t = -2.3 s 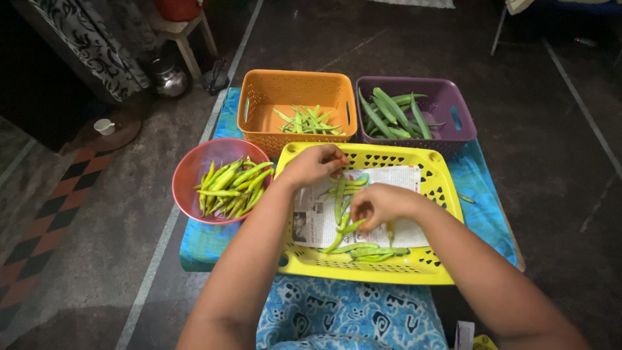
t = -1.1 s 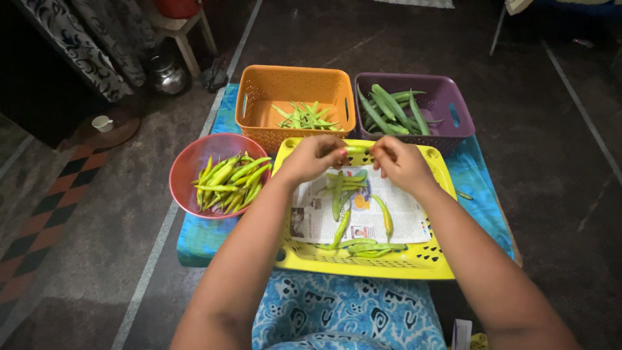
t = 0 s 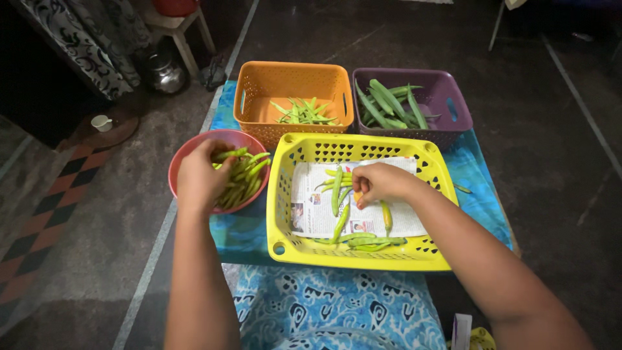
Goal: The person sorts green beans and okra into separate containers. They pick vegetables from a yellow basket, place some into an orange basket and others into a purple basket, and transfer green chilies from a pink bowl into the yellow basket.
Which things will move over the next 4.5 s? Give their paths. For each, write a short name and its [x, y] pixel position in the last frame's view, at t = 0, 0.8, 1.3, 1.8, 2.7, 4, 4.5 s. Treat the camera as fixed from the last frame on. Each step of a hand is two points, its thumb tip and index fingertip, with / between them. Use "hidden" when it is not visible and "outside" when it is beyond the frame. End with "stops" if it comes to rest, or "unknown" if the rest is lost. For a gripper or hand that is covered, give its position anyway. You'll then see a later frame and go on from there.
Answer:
small green chili: [339, 174] [339, 174] [348, 176] [349, 181] [338, 155] [219, 168] hidden
left hand: [233, 159]/[227, 148] [339, 166]/[345, 158] [329, 161]/[333, 156] [330, 163]/[334, 158] [337, 156]/[339, 147] [229, 161]/[226, 152] [294, 141]/[293, 129]
right hand: [361, 211]/[359, 193] [361, 208]/[359, 191] [359, 179]/[356, 168] [360, 189]/[359, 178] [356, 157]/[354, 148] [344, 203]/[333, 185] [345, 203]/[334, 184]

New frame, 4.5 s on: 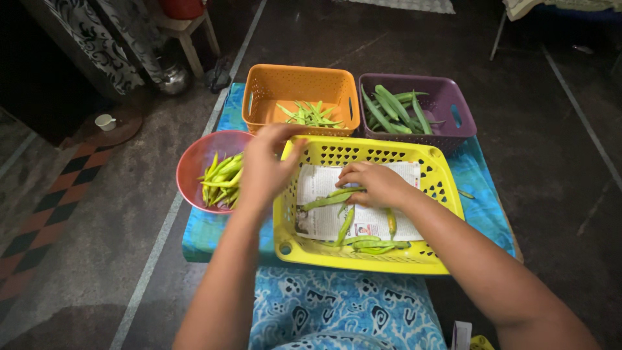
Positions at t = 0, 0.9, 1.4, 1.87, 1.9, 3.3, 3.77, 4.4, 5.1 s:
light green chili: [346, 191] [352, 185] [358, 192] [358, 192] [358, 192] [263, 117] [235, 150] hidden hidden
flat green bean: [326, 201] [326, 201] [326, 201] [326, 201] [326, 201] [326, 201] [326, 201] [333, 181] [338, 182]
left hand: [303, 142]/[302, 130] [337, 165]/[342, 157] [344, 187]/[346, 171] [343, 184]/[345, 174] [342, 182]/[344, 174] [254, 134]/[250, 129] [243, 147]/[234, 140] [324, 174]/[329, 167] [322, 195]/[326, 182]
right hand: [349, 206]/[339, 187] [357, 194]/[351, 182] [353, 180]/[354, 175] [354, 171]/[356, 165] [355, 170]/[357, 164] [342, 208]/[330, 185] [342, 208]/[330, 185] [344, 187]/[337, 172] [353, 195]/[350, 187]

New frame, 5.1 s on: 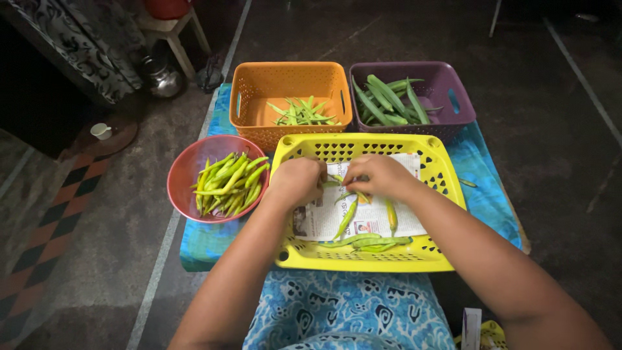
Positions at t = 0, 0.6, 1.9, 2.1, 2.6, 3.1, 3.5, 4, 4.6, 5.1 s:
flat green bean: [330, 183] [336, 162] [344, 162] [344, 151] [343, 115] [325, 119] stops
bunch of flat green beans: [369, 240] [369, 240] [369, 240] [369, 240] [369, 240] [369, 240] [369, 240] [369, 240] [369, 240] [353, 242]
left hand: [318, 194]/[321, 181] [324, 165]/[325, 156] [337, 168]/[336, 156] [331, 163]/[327, 147] [325, 186]/[327, 174] [324, 187]/[327, 174] [323, 188]/[327, 175] [321, 189]/[327, 174] [327, 186]/[329, 166] [332, 182]/[335, 163]
right hand: [350, 192]/[346, 185] [348, 180]/[346, 175] [345, 172]/[346, 162] [351, 158]/[350, 150] [354, 119]/[354, 110] [325, 107]/[326, 101] [356, 200]/[348, 191] [372, 238]/[366, 226] [370, 249]/[364, 232] [368, 251]/[359, 238]

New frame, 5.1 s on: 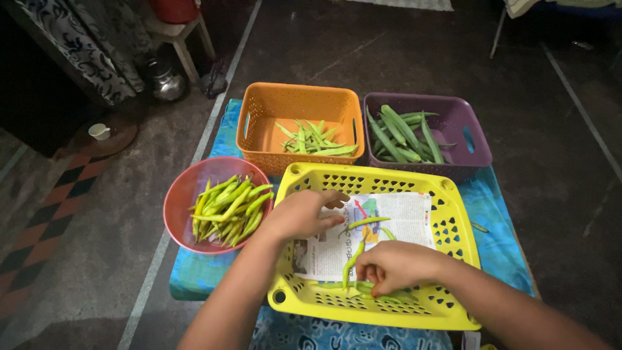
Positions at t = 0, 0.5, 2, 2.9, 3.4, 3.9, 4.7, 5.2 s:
curved yellow-green chili: [389, 234] [389, 234] [389, 234] [389, 234] [389, 234] [396, 261] [381, 257] [376, 266]
bright green chili: [381, 288] [381, 288] [381, 288] [381, 288] [381, 288] [381, 288] [381, 288] [367, 288]
bunch of flat green beans: [362, 288] [363, 288] [346, 219] [325, 142] stops
left hand: [341, 222]/[345, 200] [341, 219]/[346, 197] [331, 224]/[352, 187] [327, 238]/[338, 211] [327, 231]/[338, 212] stops
right hand: [377, 297]/[367, 281] [374, 300]/[366, 284] [362, 231]/[355, 222] [328, 142]/[321, 133] [352, 194]/[341, 181] [388, 257]/[391, 236] [373, 278]/[369, 269] [380, 296]/[376, 284]

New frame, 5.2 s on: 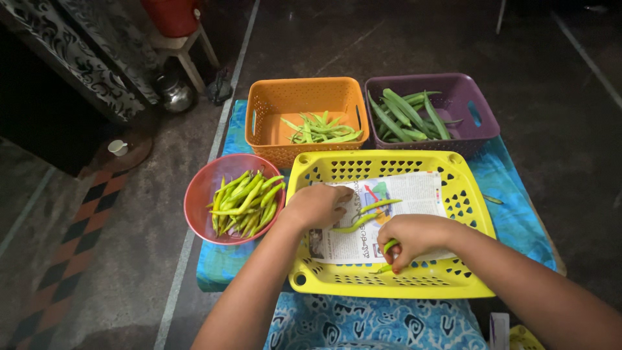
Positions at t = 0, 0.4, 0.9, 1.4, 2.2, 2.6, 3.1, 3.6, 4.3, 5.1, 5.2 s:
thin green chili: [379, 204] [379, 204] [379, 204] [379, 204] hidden hidden hidden hidden [367, 209] [360, 179] [351, 169]
curved yellow-green chili: [392, 244] [390, 244] [396, 225] [353, 178] [268, 165] [269, 181] [269, 181] hidden hidden hidden hidden
bright green chili: [386, 267] [385, 268] [383, 246] [330, 186] [281, 168] [256, 159] [252, 165] [244, 192] hidden hidden hidden
left hand: [341, 213]/[350, 193] [341, 213]/[350, 193] [338, 213]/[349, 194] [339, 213]/[347, 199] [338, 209]/[344, 192] [340, 209]/[347, 185] [338, 212]/[342, 195] [339, 209]/[346, 192] [340, 215]/[350, 199] [344, 188]/[344, 185] [337, 182]/[339, 176]
right hand: [398, 273]/[394, 262] [397, 267]/[393, 259] [389, 251]/[385, 243] [339, 190]/[337, 180] [265, 171]/[260, 164] [261, 161]/[257, 161] [262, 157]/[259, 147] [275, 178]/[258, 169] [378, 214]/[370, 204] [355, 185]/[355, 173] [354, 177]/[358, 166]

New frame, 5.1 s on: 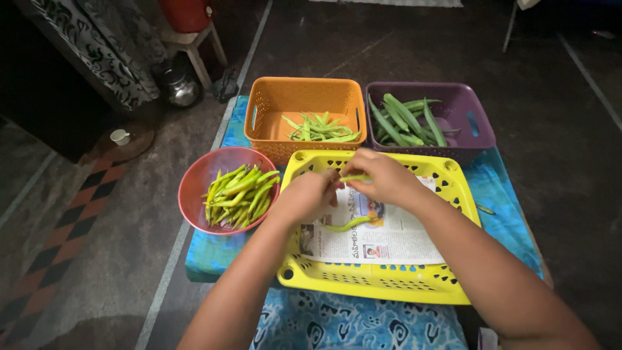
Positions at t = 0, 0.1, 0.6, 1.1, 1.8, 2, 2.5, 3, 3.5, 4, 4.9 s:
thin green chili: [353, 179] [344, 167] [338, 142] [340, 145] [338, 156] [339, 158] [339, 159] [335, 143] [328, 140] [224, 148] [241, 177]
long wavy green chili: [349, 225] [349, 225] [342, 226] [341, 207] [344, 159] [341, 161] [338, 160] [320, 149] [325, 144] [216, 157] [236, 182]
left hand: [336, 187]/[337, 184] [330, 180]/[332, 175] [320, 159]/[320, 162] [322, 161]/[323, 166] [330, 170]/[332, 167] [326, 167]/[328, 163] [329, 167]/[328, 159] [316, 152]/[315, 147] [312, 152]/[309, 145] [211, 166]/[207, 157] [245, 190]/[234, 179]
right hand: [347, 184]/[348, 172] [346, 175]/[351, 165] [347, 233]/[352, 215] [348, 216]/[345, 206] [347, 166]/[344, 154] [346, 169]/[341, 156] [345, 167]/[339, 153] [341, 185]/[339, 184] [337, 228]/[321, 204] stops

